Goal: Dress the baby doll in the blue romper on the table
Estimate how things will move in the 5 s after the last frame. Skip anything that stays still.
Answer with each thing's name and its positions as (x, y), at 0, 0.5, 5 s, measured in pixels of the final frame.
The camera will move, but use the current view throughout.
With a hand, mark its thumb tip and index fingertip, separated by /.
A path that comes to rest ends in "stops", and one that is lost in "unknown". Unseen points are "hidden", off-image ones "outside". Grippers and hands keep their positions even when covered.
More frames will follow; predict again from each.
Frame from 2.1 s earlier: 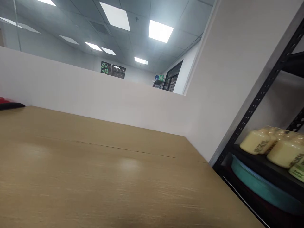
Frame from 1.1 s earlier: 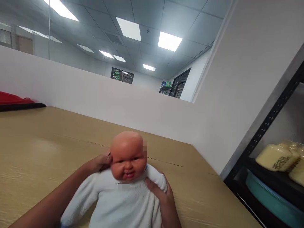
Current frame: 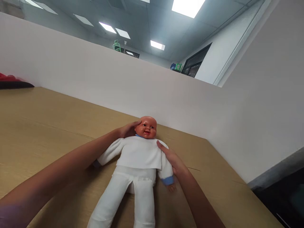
left hand: (142, 121)/(150, 130) (144, 127)/(150, 135) unknown

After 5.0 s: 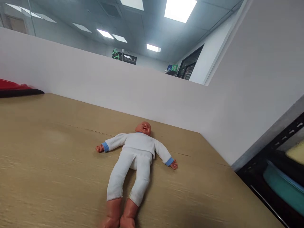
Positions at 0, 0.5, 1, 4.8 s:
blue romper with elephant face: hidden hidden (139, 211) (121, 196)

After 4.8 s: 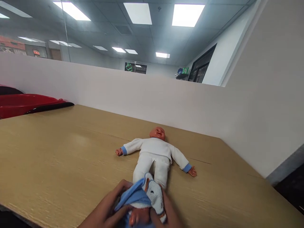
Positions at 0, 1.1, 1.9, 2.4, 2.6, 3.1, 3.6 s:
baby doll in white outfit: (155, 156) (155, 156) (150, 151) (153, 151) stops
blue romper with elephant face: (142, 198) (148, 180) (142, 168) (145, 175) (145, 175) (149, 179) (146, 176)
left hand: (132, 205)/(134, 198) (136, 167)/(143, 166) (134, 143)/(141, 148) (147, 154)/(148, 149) (148, 160)/(149, 158) (150, 170)/(157, 165) (151, 158)/(156, 158)
right hand: (150, 211)/(152, 188) (156, 160)/(159, 168) (155, 155)/(164, 163) (153, 167)/(159, 168) (158, 167)/(156, 168) (162, 165)/(160, 167) (159, 169)/(152, 165)

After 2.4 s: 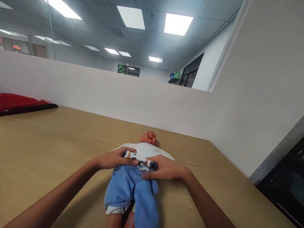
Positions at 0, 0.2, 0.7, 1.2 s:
blue romper with elephant face: (133, 185) (133, 186) (137, 190) (135, 186)
left hand: (136, 161)/(137, 155) (136, 168)/(138, 165) (138, 180)/(147, 172) (140, 166)/(146, 165)
right hand: (142, 175)/(149, 176) (147, 175)/(146, 177) (152, 173)/(150, 175) (148, 178)/(141, 172)

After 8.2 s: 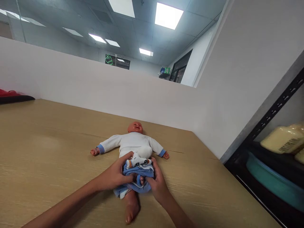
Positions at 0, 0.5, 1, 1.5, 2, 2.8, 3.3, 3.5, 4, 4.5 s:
blue romper with elephant face: (137, 174) (136, 178) (137, 183) (138, 183) (135, 190) (143, 178) (143, 173) (141, 174) (141, 174) (140, 171)
left hand: (134, 179)/(137, 158) (138, 176)/(138, 157) (134, 190)/(142, 161) (134, 195)/(144, 160) (131, 191)/(138, 160) (143, 178)/(144, 172) (139, 173)/(145, 158) (141, 179)/(146, 160) (136, 176)/(143, 160) (137, 170)/(145, 159)
right hand: (143, 176)/(145, 161) (139, 183)/(141, 168) (152, 176)/(141, 171) (157, 164)/(143, 161) (150, 176)/(141, 181) (150, 173)/(148, 172) (151, 171)/(151, 168) (148, 173)/(150, 166) (151, 179)/(152, 164) (150, 177)/(151, 166)

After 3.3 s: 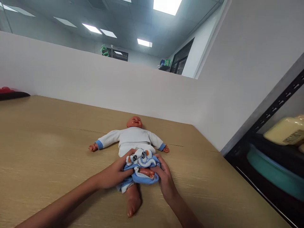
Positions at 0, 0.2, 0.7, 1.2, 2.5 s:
blue romper with elephant face: (142, 168) (140, 169) (140, 169) (139, 166) (137, 164)
left hand: (138, 168)/(144, 153) (140, 175)/(145, 154) (134, 171)/(141, 155) (136, 165)/(143, 153) (133, 148)/(127, 150)
right hand: (150, 166)/(150, 163) (148, 168)/(149, 161) (150, 174)/(152, 158) (149, 171)/(151, 161) (150, 143)/(151, 147)

